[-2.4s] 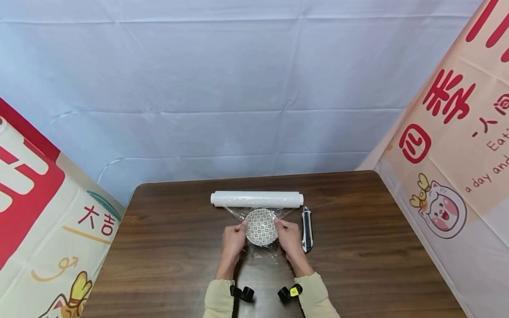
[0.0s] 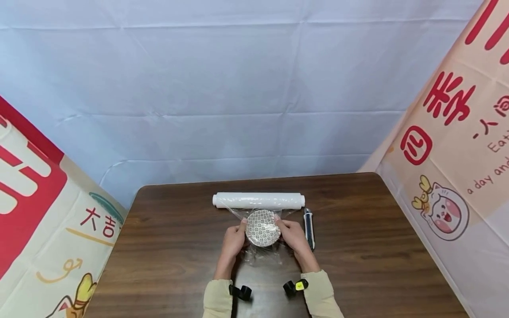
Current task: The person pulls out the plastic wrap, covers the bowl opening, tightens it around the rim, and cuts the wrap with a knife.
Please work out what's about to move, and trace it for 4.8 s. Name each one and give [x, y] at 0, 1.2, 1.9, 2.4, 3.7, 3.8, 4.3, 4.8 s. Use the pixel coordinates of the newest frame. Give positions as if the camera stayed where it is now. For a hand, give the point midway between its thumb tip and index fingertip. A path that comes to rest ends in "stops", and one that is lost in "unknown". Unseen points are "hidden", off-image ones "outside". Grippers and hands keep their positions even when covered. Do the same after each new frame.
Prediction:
left hand: [253, 227] [241, 255] [229, 241] [247, 223] [254, 225] [255, 225] [243, 244] [243, 233]
right hand: [283, 224] [292, 253] [308, 238] [297, 236] [283, 219] [283, 219] [299, 237] [295, 235]

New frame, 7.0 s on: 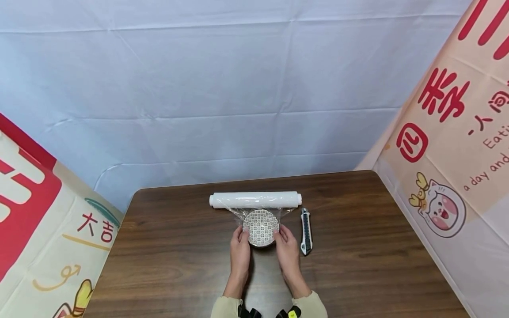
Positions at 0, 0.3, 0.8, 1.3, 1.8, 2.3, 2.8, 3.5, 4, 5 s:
left hand: [250, 226] [252, 224] [253, 221] [252, 223] [256, 226] [257, 234] [258, 231] [255, 234] [252, 220] [253, 223]

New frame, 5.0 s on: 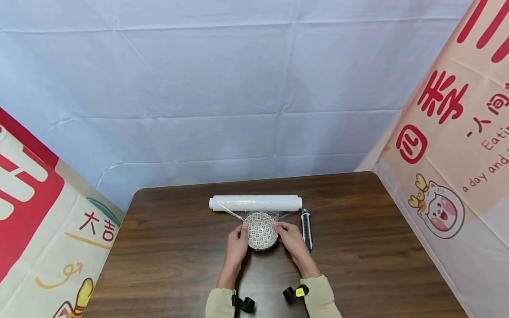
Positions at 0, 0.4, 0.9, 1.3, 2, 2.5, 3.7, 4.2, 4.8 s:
patterned ceramic bowl: [260, 231] [260, 231] [260, 232] [259, 231] [255, 241] stops
left hand: [253, 222] [252, 229] [260, 236] [259, 234] [255, 242] [238, 223] [227, 202] [228, 199] [228, 196]
right hand: [281, 222] [308, 204] [305, 196] [302, 194] [303, 185] [298, 188] [299, 183] [299, 184] [305, 183]

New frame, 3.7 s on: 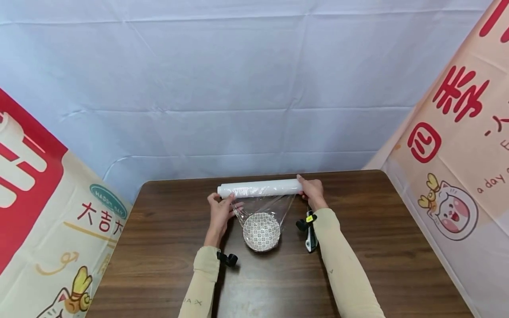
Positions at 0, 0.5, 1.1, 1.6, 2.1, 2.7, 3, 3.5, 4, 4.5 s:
black and white utility knife: [311, 231] [311, 231] [311, 231] [311, 231] [315, 228] [304, 205] [286, 197] [263, 190] [248, 191] [243, 192]
right hand: [306, 179] [306, 180] [312, 179] [319, 223] [319, 233] [311, 205] [292, 200] [271, 194] [257, 195] [253, 196]

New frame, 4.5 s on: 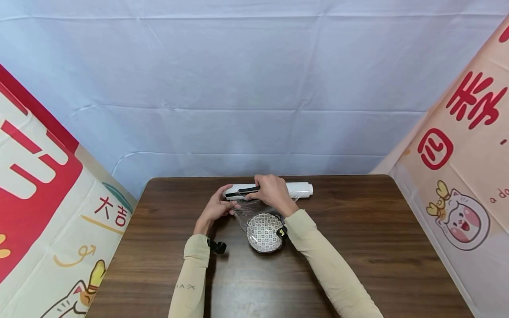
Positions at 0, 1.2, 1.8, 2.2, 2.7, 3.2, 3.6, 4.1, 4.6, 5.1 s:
black and white utility knife: [248, 191] [245, 190] [245, 190] [246, 191] [253, 189] [253, 190] [250, 190] [254, 186] [255, 189] [262, 188]
right hand: [258, 195] [252, 193] [254, 193] [256, 193] [262, 191] [261, 193] [260, 192] [263, 187] [267, 189] [274, 189]

